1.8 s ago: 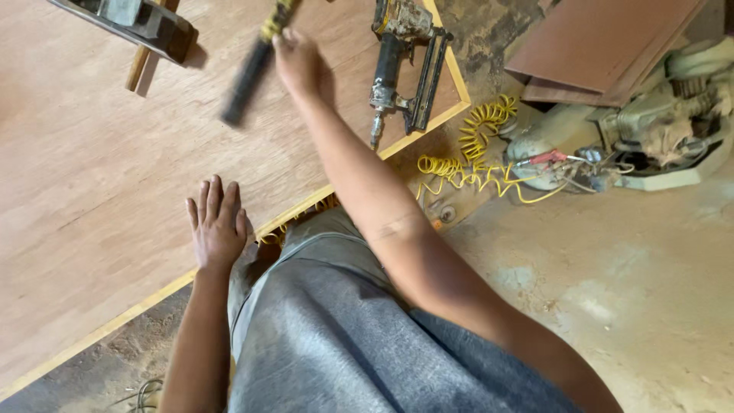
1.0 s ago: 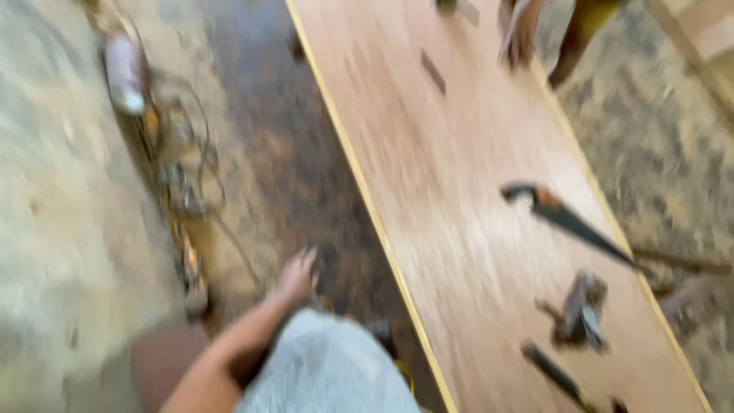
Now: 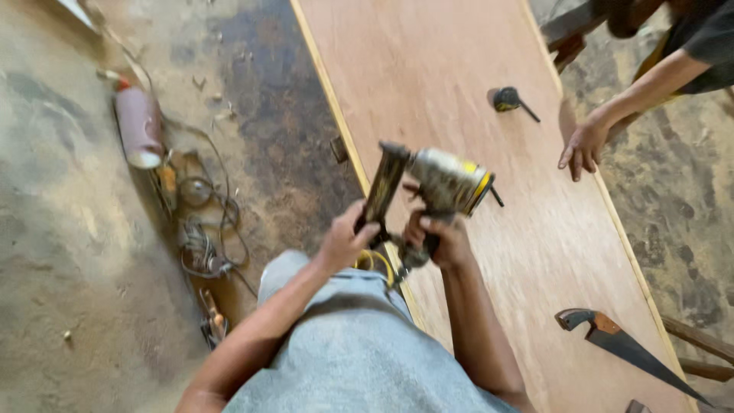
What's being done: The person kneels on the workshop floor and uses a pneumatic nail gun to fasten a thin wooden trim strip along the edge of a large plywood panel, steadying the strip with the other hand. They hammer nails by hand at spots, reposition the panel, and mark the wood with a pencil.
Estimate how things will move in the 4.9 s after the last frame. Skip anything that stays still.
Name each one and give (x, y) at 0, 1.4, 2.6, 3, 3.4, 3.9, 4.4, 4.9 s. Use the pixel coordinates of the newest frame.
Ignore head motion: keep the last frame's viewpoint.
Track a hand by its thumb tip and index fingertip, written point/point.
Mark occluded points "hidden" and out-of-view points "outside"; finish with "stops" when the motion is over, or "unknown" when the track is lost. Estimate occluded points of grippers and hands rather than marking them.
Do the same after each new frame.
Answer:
pneumatic nail gun: (427, 197) (396, 130) outside outside outside (329, 14) (345, 50) (357, 84)
left hand: (372, 229)/(372, 212) (322, 174)/(306, 165) (309, 39)/(297, 42) (308, 32)/(302, 41) (313, 45)/(308, 54) (324, 74)/(319, 81) (335, 103)/(330, 109) (346, 130)/(340, 135)
right hand: (427, 227)/(411, 199) (407, 149)/(379, 124) outside outside outside/(309, 0) (329, 25)/(326, 34) (343, 60)/(340, 67) (360, 95)/(355, 101)

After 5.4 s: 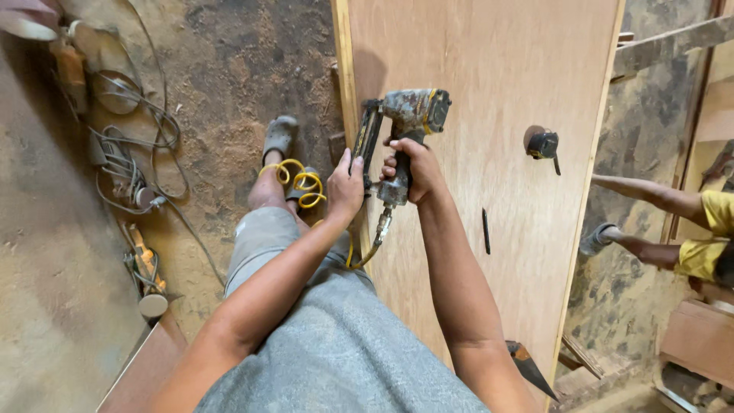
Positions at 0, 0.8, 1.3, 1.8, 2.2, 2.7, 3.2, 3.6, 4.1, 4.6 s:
pneumatic nail gun: (398, 134) (402, 193) (405, 228) (405, 253) (403, 238) (403, 210) (405, 229) (442, 214) (362, 223) (315, 400)
left hand: (358, 157)/(346, 148) (362, 211)/(352, 199) (367, 242)/(358, 228) (367, 263)/(358, 248) (366, 242)/(359, 229) (364, 219)/(358, 209) (347, 250)/(359, 222) (390, 225)/(387, 209) (352, 199)/(339, 191) (261, 162)/(241, 150)
right hand: (395, 140)/(386, 142) (401, 202)/(392, 198) (406, 235)/(396, 230) (405, 260)/(394, 255) (397, 242)/(387, 237) (398, 216)/(389, 212) (413, 222)/(401, 218) (443, 208)/(436, 194) (471, 255)/(467, 240) outside/(331, 405)

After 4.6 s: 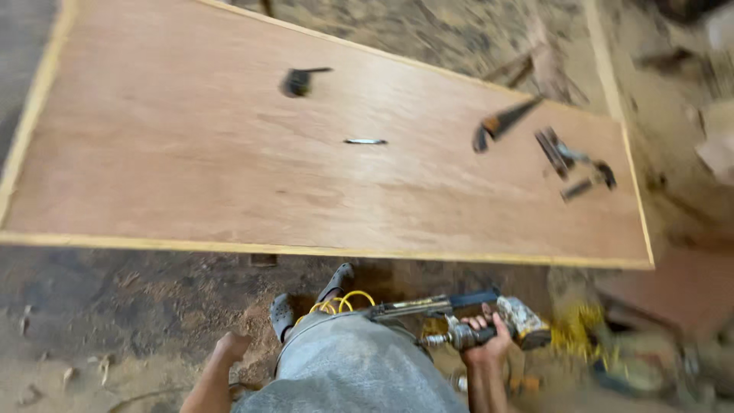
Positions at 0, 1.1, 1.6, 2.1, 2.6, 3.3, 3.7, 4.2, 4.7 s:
pneumatic nail gun: (476, 321) (519, 351) (552, 380) (578, 384) (601, 320) (547, 244) stops
claw hammer with black and yellow handle: (591, 182) (591, 182) (591, 182) (591, 182) (591, 182) (591, 182) (591, 182) (604, 208) (508, 262)
left hand: (262, 329)/(248, 343) (414, 300)/(408, 296) (475, 241)/(472, 210) (474, 251)/(470, 222) (468, 258)/(461, 229) (468, 252)/(472, 242) (464, 246)/(470, 240) (445, 208)/(433, 194) (447, 209)/(437, 198)
right hand: (496, 311)/(485, 307) (519, 346)/(515, 342) (545, 380)/(541, 377) (579, 399)/(572, 392) (600, 339)/(591, 334) (531, 268)/(554, 259) (575, 223)/(573, 225) (600, 216)/(599, 224) (512, 295)/(510, 299)

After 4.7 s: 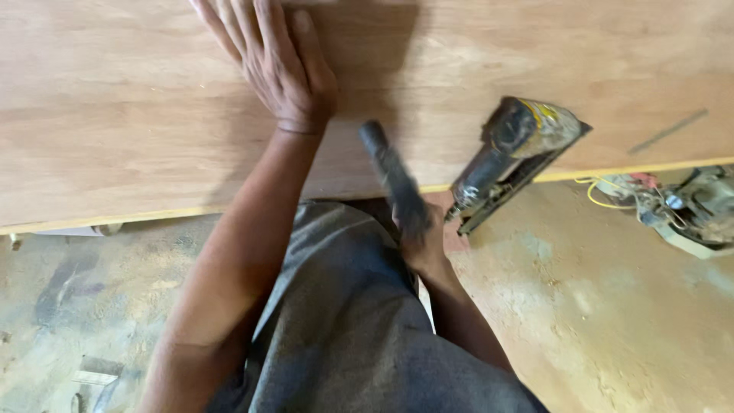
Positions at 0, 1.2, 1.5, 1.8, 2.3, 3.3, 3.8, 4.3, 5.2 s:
pneumatic nail gun: (516, 158) (516, 158) (516, 158) (516, 158) (516, 158) (551, 193) (552, 247) (574, 246) (624, 215)
claw hammer with black and yellow handle: (399, 186) (366, 141) (431, 145) (456, 150) (575, 115) outside stops
strip of nail gun nails: (669, 132) (669, 132) (669, 132) (669, 132) (669, 132) (669, 132) (624, 110) (586, 92) (663, 203)
left hand: (297, 14)/outside (273, 5)/outside (267, 6)/outside outside (329, 27)/outside (556, 142)/(563, 131) (599, 87)/(621, 59) (567, 67)/(583, 48) (623, 185)/(617, 176)
right hand: (405, 208)/(405, 206) (380, 171)/(380, 171) (420, 171)/(409, 188) (433, 167)/(417, 174) (555, 146)/(552, 154) (530, 194)/(519, 190) (536, 241)/(531, 240) (559, 243)/(553, 242) (622, 216)/(599, 217)

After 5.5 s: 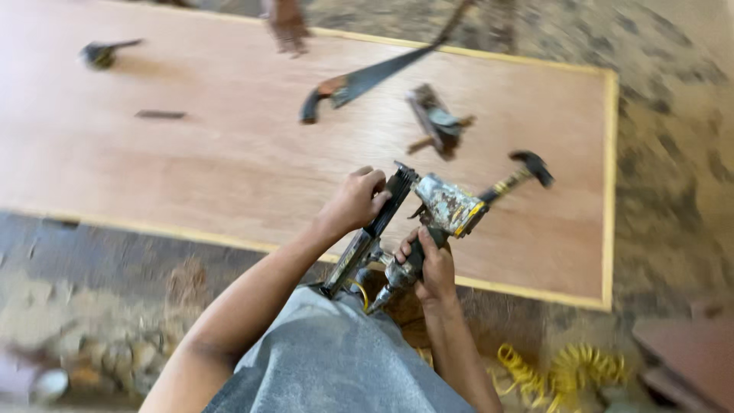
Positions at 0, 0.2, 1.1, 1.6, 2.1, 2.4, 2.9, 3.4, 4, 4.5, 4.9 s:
pneumatic nail gun: (415, 224) (372, 203) (180, 195) (142, 192) (92, 195) (54, 186) (7, 180) (52, 182) (92, 188) (122, 195) (143, 198)
left hand: (388, 195)/(382, 189) (339, 173)/(336, 169) (128, 168)/(135, 179) (88, 303)/(117, 276) (96, 230)/(115, 223) (75, 220)/(84, 226) (37, 208)/(55, 216) (78, 214)/(92, 220) (115, 221)/(125, 225) (140, 227)/(148, 229) (160, 230)/(166, 231)
right hand: (423, 229)/(413, 239) (382, 205)/(375, 218) (184, 171)/(185, 194) (140, 159)/(145, 178) (73, 197)/(83, 198) (25, 194)/(39, 198) outside (23, 190)/(40, 194) (66, 197)/(80, 201) (100, 203)/(113, 206) (125, 206)/(137, 210)

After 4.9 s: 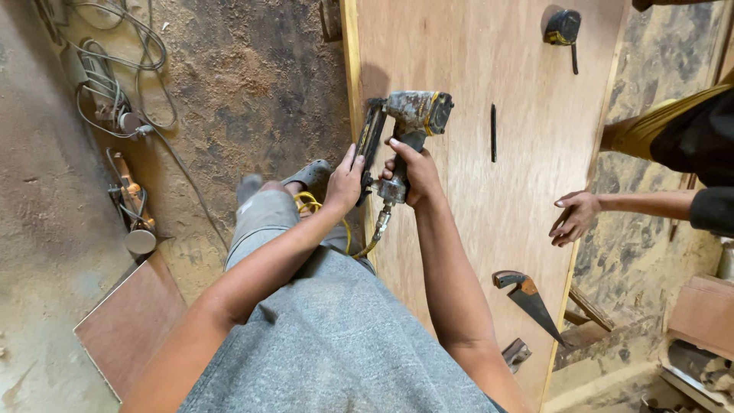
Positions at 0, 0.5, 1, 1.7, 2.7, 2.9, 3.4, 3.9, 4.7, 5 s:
pneumatic nail gun: (399, 137) (403, 168) (404, 203) (405, 252) (403, 315) (403, 324) (405, 346) (405, 374) (405, 409) outside
left hand: (361, 155)/(353, 141) (364, 183)/(359, 168) (367, 214)/(362, 192) (369, 260)/(367, 239) (372, 318)/(371, 297) (372, 328)/(372, 307) (374, 349)/(374, 328) (376, 377)/(378, 356) (375, 409)/(378, 389) outside/(375, 401)
right hand: (393, 140)/(387, 143) (397, 173)/(391, 174) (398, 209)/(390, 207) (399, 259)/(392, 256) (398, 324)/(392, 321) (399, 335)/(393, 331) (401, 358)/(396, 353) (402, 382)/(397, 377) outside outside

